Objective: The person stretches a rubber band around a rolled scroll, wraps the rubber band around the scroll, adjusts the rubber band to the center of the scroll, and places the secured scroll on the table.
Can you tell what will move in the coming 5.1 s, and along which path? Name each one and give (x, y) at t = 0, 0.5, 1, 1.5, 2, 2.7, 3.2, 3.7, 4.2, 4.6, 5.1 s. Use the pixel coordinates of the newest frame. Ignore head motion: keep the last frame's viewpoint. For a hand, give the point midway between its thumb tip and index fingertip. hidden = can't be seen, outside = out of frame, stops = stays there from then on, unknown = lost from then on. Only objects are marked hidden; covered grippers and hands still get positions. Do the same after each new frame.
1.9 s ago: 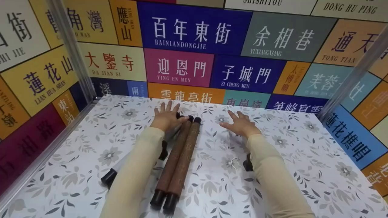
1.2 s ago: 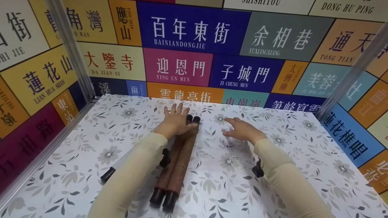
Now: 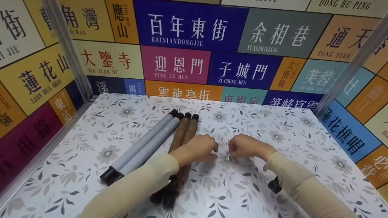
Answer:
white rubber band: (231, 160) (227, 161) (226, 159) (229, 152) (229, 162) (227, 149) (225, 151) (220, 148) (226, 146) (232, 148) (232, 150)
left hand: (220, 152) (222, 154) (216, 150) (216, 150) (220, 141) (234, 171) (230, 169) (229, 171) (232, 165) (227, 149) (201, 132)
right hand: (237, 152) (232, 150) (230, 153) (233, 143) (225, 163) (230, 150) (230, 156) (222, 151) (222, 148) (229, 151) (233, 153)

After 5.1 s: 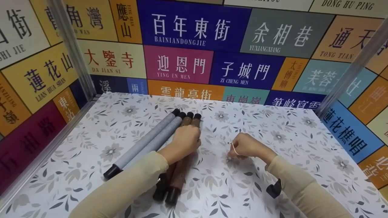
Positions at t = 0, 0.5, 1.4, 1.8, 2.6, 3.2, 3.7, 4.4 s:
brown patterned scroll: (181, 159) (181, 156) (186, 154) (188, 151) (191, 151) (197, 153) (195, 152) (193, 150)
white rubber band: (234, 149) (234, 149) (233, 145) (234, 141) (241, 131) (245, 127) (241, 130) (243, 137)
left hand: (203, 131) (195, 137) (199, 140) (202, 135) (202, 139) (207, 145) (211, 145) (210, 141)
right hand: (235, 152) (233, 150) (233, 143) (233, 141) (238, 129) (241, 126) (237, 131) (238, 137)

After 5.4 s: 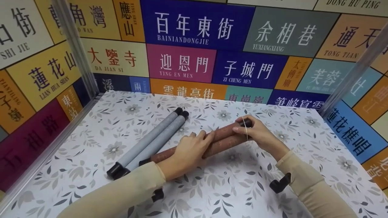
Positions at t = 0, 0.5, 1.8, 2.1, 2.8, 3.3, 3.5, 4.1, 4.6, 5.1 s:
brown patterned scroll: (200, 148) (200, 152) (211, 156) (215, 159) (209, 163) (211, 163) (209, 161) (208, 158) (210, 152) (206, 151)
white rubber band: (246, 129) (243, 145) hidden (259, 141) (248, 146) (245, 149) (242, 145) (239, 136) (239, 126) (223, 110)
left hand: (216, 141) (218, 147) (222, 146) (225, 155) (219, 157) (221, 157) (220, 154) (220, 147) (236, 126) (226, 115)
right hand: (238, 122) (237, 135) unknown

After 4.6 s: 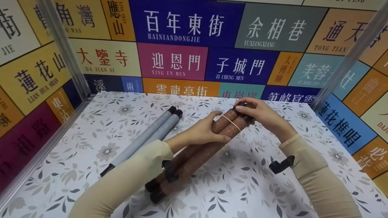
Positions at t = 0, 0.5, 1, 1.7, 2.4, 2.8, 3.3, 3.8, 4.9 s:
brown patterned scroll: (204, 150) (200, 148) (200, 150) (197, 152) (195, 153) (195, 155) (193, 152) (193, 155) (188, 163)
white rubber band: (232, 123) (216, 108) (213, 109) (211, 112) (213, 114) (215, 114) (210, 116) (212, 122) (226, 128)
left hand: (229, 122) (219, 112) (214, 113) (212, 116) (209, 117) (209, 118) (207, 115) (209, 118) (215, 136)
right hand: (239, 105) (239, 98) (227, 110) (226, 114) (230, 116) (242, 113) (229, 131) (234, 138) (229, 121)

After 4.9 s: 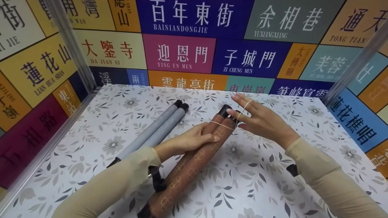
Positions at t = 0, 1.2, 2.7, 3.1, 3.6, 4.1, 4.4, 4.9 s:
brown patterned scroll: (194, 159) (195, 161) (202, 161) (212, 162) (211, 155) (209, 155) (209, 157) (206, 160)
white rubber band: (234, 124) (239, 123) (233, 108) (230, 105) (221, 100) (218, 99) (216, 101) (220, 99)
left hand: (222, 131) (224, 132) (230, 131) (236, 129) (229, 120) (226, 118) (228, 120) (227, 123)
right hand: (237, 116) (234, 118) (233, 114) (232, 108) (229, 95) (231, 92) (226, 100) (226, 96)

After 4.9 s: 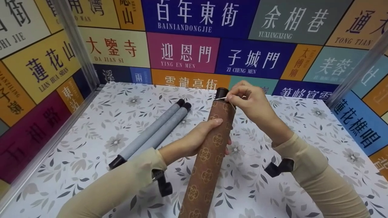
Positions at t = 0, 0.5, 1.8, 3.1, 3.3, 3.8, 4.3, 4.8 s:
brown patterned scroll: (208, 160) (209, 160) (210, 150) (216, 141) (219, 143) (217, 136) (215, 131) (215, 131)
white rubber band: (224, 99) hidden (214, 104) (225, 96) (229, 100) (223, 96) (223, 92) (222, 96)
left hand: (230, 123) (227, 129) (225, 109) (233, 125) (235, 128) (233, 123) stops
right hand: (229, 96) (221, 106) (229, 103) (232, 98) (238, 86) (234, 98) (230, 97) (226, 103)

